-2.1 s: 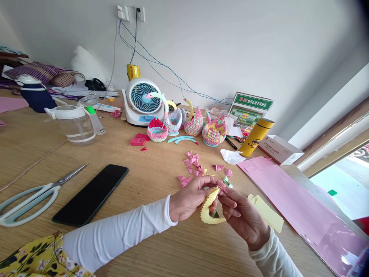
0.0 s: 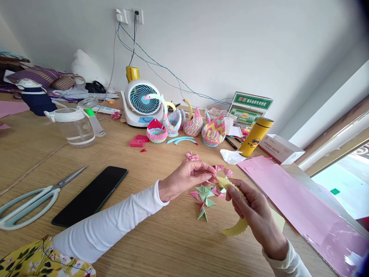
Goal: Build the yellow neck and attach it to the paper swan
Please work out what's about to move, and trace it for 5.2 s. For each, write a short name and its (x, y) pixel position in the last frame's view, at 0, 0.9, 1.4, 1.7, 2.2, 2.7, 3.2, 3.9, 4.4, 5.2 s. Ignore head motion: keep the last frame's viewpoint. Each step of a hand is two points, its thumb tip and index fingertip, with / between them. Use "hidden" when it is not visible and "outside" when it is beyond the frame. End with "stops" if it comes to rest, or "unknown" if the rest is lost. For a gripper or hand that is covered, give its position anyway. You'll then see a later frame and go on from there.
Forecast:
curved yellow origami neck: (243, 205) (243, 207) (239, 197) (238, 197) (237, 195) (248, 199) (225, 220) (248, 229) (251, 227) (250, 227)
pink origami triangle (swan head): (213, 177) (212, 177) (213, 177) (213, 178) (213, 180) (213, 182) (217, 188) stops
left hand: (217, 176)/(217, 175) (215, 173)/(219, 175) (215, 176)/(218, 177) (214, 177)/(219, 177) (214, 178)/(218, 178) (216, 177)/(218, 179) (219, 188)/(220, 186) (222, 194)/(224, 188) (221, 191)/(224, 187) (222, 197)/(224, 188)
right hand: (227, 189)/(224, 194) (227, 189)/(224, 198) (229, 194)/(224, 183) (230, 195)/(222, 184) (229, 195)/(222, 184) (236, 193)/(230, 196) (215, 224)/(205, 214) (254, 188)/(241, 195) (256, 184)/(247, 192) (252, 182)/(246, 188)

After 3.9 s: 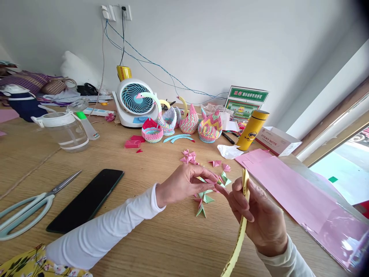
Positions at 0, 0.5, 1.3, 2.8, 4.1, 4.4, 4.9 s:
curved yellow origami neck: (243, 223) (246, 221) (246, 221) (220, 221) (229, 189) stops
left hand: (217, 190)/(219, 184) (217, 187)/(219, 183) (217, 193)/(220, 183) (214, 185)/(213, 183) (213, 179)/(210, 178) stops
right hand: (248, 182)/(236, 190) (251, 178)/(242, 186) (247, 176)/(241, 182) (215, 225)/(210, 228) (227, 193)/(222, 188) (226, 193)/(222, 191) (223, 192)/(221, 194)

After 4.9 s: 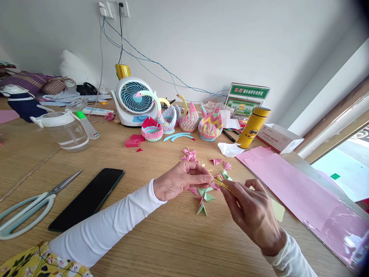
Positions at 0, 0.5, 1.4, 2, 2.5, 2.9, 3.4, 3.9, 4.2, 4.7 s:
curved yellow origami neck: (227, 188) (233, 190) (244, 220) (246, 230) (246, 231) (246, 230) (239, 214) (235, 190) (222, 182) (221, 182)
pink origami triangle (swan head): (211, 179) (212, 176) (219, 177) (217, 185) (218, 188) (217, 188) (214, 179) (210, 174) stops
left hand: (214, 179)/(211, 177) (215, 172)/(219, 177) (218, 183)/(226, 169) (218, 192)/(221, 185) (221, 196)/(222, 189) (220, 195)/(222, 188) (217, 187)/(218, 176) (215, 182)/(216, 174) (216, 180)/(219, 179) (211, 175)/(217, 177)
right hand: (224, 190)/(222, 192) (224, 189)/(219, 188) (227, 183)/(235, 203) (227, 185)/(234, 212) (225, 185)/(226, 211) (225, 185)/(226, 211) (224, 184)/(227, 202) (223, 187)/(215, 183) (222, 188)/(215, 173) (222, 189)/(217, 170)

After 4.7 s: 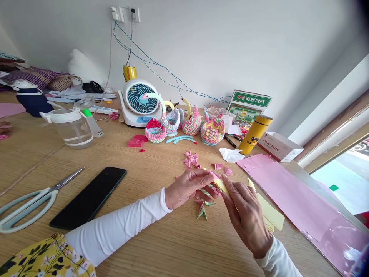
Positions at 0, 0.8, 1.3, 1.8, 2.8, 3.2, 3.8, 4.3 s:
curved yellow origami neck: (224, 187) (224, 192) (230, 196) (233, 196) (217, 186) (217, 187) (214, 183) (204, 196)
pink origami triangle (swan head): (213, 176) (209, 177) (218, 177) (209, 171) (190, 187) (190, 190) (186, 187) (180, 216)
left hand: (215, 179)/(220, 182) (215, 178)/(214, 182) (225, 185)/(224, 180) (212, 166)/(212, 174) (194, 184)/(195, 189) (193, 182)/(196, 192) (193, 183)/(195, 186) (200, 191)/(200, 200)
right hand: (225, 194)/(221, 175) (221, 194)/(218, 176) (228, 190)/(222, 202) (228, 186)/(222, 183) (222, 188)/(216, 185) (223, 186)/(217, 188) (225, 185)/(217, 194) (210, 194)/(201, 195)

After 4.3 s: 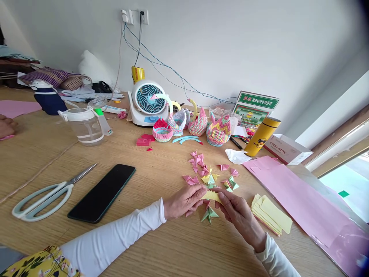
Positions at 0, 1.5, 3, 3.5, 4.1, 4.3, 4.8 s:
curved yellow origami neck: (212, 195) (208, 197) (229, 209) (235, 210) stops
pink origami triangle (swan head): (188, 213) (176, 225) hidden hidden hidden hidden hidden
black marker pen: (236, 143) (236, 143) (245, 151) (237, 195) (243, 195) (247, 194) (249, 194)
black marker cap: hidden hidden (238, 144) (220, 184) (223, 200) (227, 200) (228, 200)
left hand: (209, 190)/(207, 199) (209, 190)/(213, 201) (225, 229)/(227, 224) (220, 196)/(221, 178) (227, 205)/(222, 206) (232, 205)/(226, 206) (233, 203)/(229, 206)
right hand: (218, 194)/(208, 195) (216, 195)/(206, 194) (247, 154)/(246, 160) (255, 197)/(242, 197) (245, 188)/(236, 195) (253, 185)/(245, 194) (261, 180)/(253, 190)

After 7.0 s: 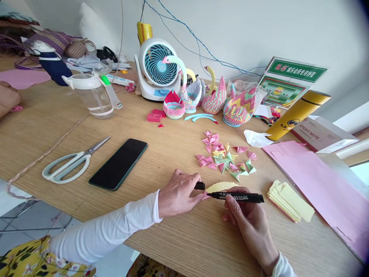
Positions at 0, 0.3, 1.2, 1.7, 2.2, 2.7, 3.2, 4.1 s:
black marker pen: (236, 197) (236, 196) (237, 196) (236, 196) (237, 196) (235, 195) (235, 196) (251, 194)
black marker cap: (199, 185) (199, 185) (199, 186) (199, 186) (199, 186) (199, 186) (199, 186) (195, 176)
left hand: (209, 195)/(199, 189) (209, 195)/(198, 190) (209, 196)/(198, 190) (208, 196)/(199, 190) (206, 196)/(199, 190) (207, 195)/(198, 191) (207, 195)/(198, 191) (197, 179)/(194, 180)
right hand: (227, 197)/(226, 195) (227, 196)/(226, 193) (228, 197)/(226, 193) (226, 197)/(225, 193) (229, 197)/(227, 194) (225, 196)/(224, 192) (226, 196)/(225, 191) (243, 192)/(242, 189)

